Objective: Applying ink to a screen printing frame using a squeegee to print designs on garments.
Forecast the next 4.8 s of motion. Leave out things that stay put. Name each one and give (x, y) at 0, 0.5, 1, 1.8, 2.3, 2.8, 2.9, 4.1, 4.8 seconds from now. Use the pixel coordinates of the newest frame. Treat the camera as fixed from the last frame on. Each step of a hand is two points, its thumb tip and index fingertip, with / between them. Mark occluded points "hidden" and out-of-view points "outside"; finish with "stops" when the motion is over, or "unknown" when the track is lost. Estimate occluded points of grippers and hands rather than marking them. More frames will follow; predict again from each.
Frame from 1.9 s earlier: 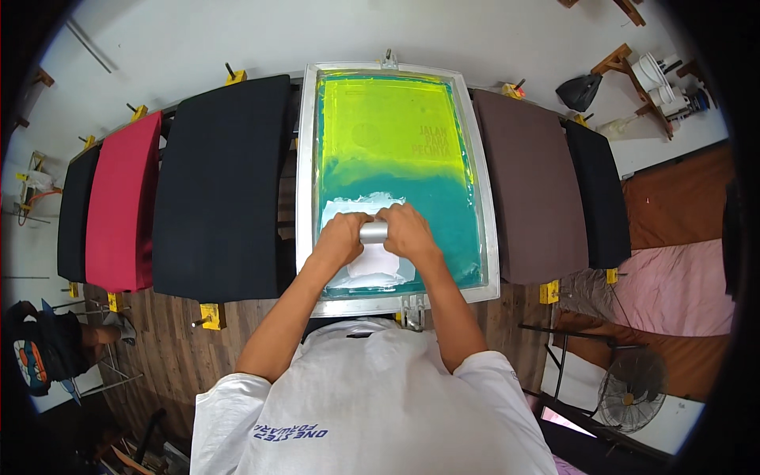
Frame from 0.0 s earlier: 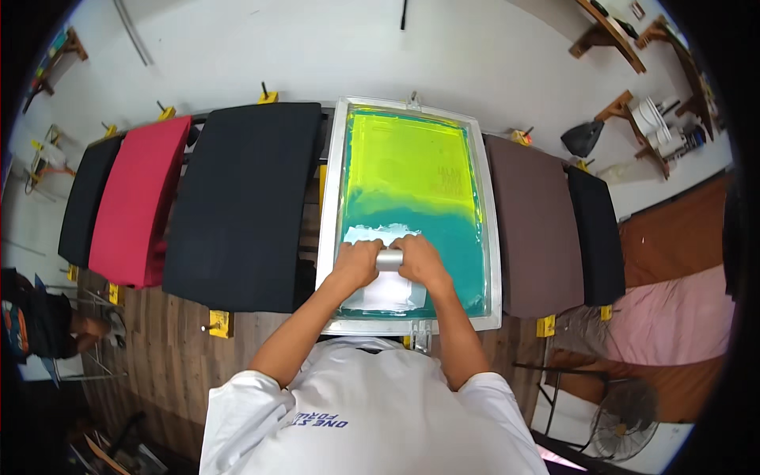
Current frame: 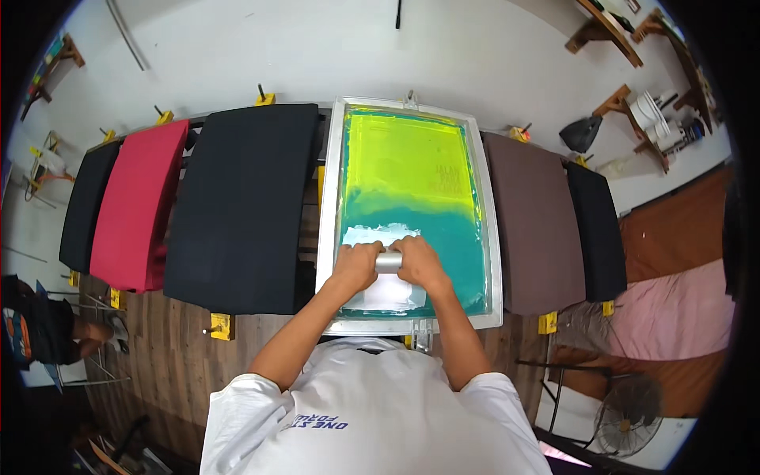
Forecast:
metal-handled squeegee: (388, 260) (386, 298) (379, 308) (379, 293) (383, 311) (383, 299) (383, 308) (385, 298) (385, 269)
left hand: (368, 266)/(379, 256) (366, 305)/(376, 292) (361, 321)/(376, 300) (361, 300)/(374, 287) (360, 322)/(377, 304) (364, 305)/(377, 294) (364, 314)/(379, 300) (366, 304)/(379, 294) (365, 272)/(376, 261)
right hand: (404, 267)/(394, 251) (404, 304)/(392, 291) (397, 316)/(386, 301) (400, 298)/(390, 287) (403, 319)/(390, 303) (398, 314)/(392, 294) (400, 319)/(393, 300) (402, 315)/(394, 292) (401, 276)/(394, 259)

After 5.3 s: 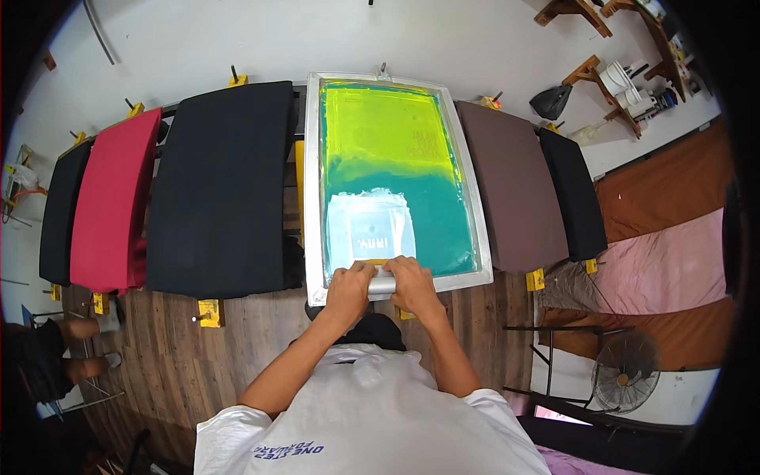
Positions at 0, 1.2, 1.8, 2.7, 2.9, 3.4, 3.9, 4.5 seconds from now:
metal-handled squeegee: (380, 278) (366, 262) (367, 265) (375, 270) (374, 268) (373, 271) stops
left hand: (360, 288)/(373, 274) (358, 275)/(351, 262) (360, 278)/(355, 266) (362, 285)/(362, 269) (360, 284)/(362, 267) (358, 286)/(362, 266) (360, 287)/(361, 271) (361, 293)/(367, 276)
right hand: (396, 291)/(387, 272) (406, 306)/(407, 315) (406, 304)/(406, 313) (412, 302)/(415, 312) (413, 302)/(416, 312) stops

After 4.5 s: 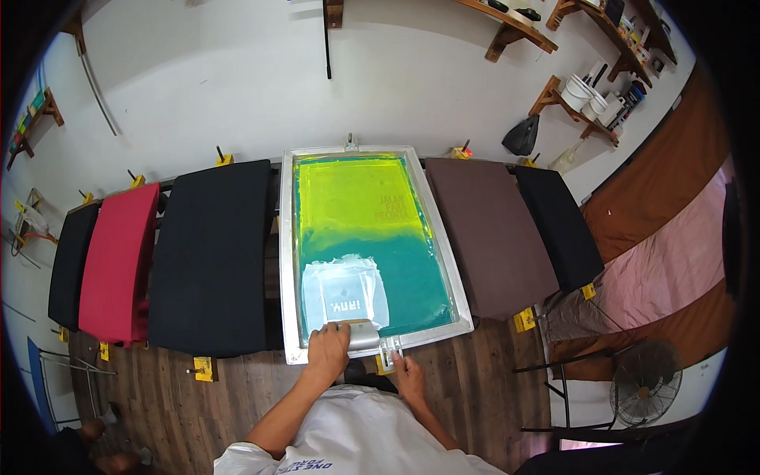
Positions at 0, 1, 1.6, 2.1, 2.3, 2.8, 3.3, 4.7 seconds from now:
metal-handled squeegee: (353, 334) (350, 302) (353, 310) (357, 329) (343, 297) (335, 325) (360, 281) (348, 323)
left hand: (339, 350)/(343, 334) (337, 310)/(340, 301) (339, 318)/(345, 302) (343, 331)/(351, 322) (328, 304)/(334, 293) (320, 334)/(327, 317) (345, 288)/(349, 280) (338, 332)/(345, 315)
right hand: (394, 355)/(404, 371) (365, 307)/(359, 300) (367, 312)/(358, 302) (370, 330)/(361, 317) (358, 299)/(350, 290) (349, 324)/(341, 315) (373, 286)/(365, 275) (366, 338)/(352, 317)

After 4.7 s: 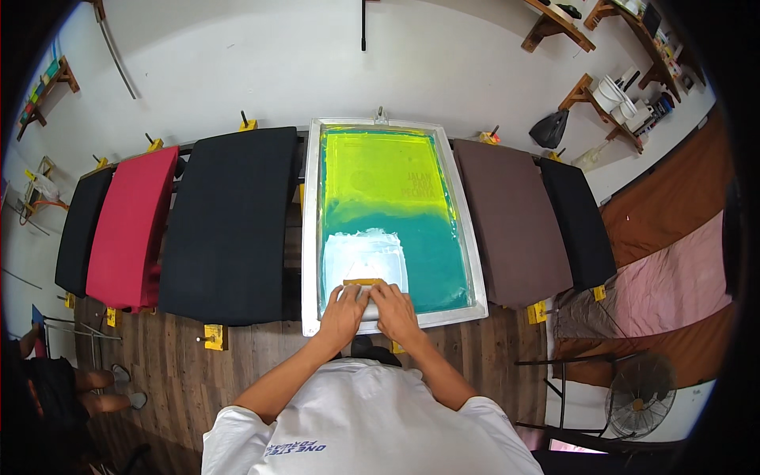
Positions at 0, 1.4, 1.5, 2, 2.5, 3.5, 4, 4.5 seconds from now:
metal-handled squeegee: (367, 298) (366, 284) (356, 267) (368, 299) (381, 319) (367, 293) (364, 283) (364, 292)
left hand: (356, 307)/(365, 290) (348, 294)/(362, 274) (341, 276)/(354, 257) (353, 306)/(365, 291) (362, 329)/(375, 307) (348, 309)/(362, 287) (345, 305)/(360, 278) (346, 312)/(362, 287)
right hand: (383, 315)/(372, 292) (380, 286)/(371, 275) (372, 269)/(364, 259) (387, 301)/(377, 290) (395, 329)/(382, 309) (384, 309)/(373, 288) (379, 297)/(370, 279) (380, 304)/(371, 283)

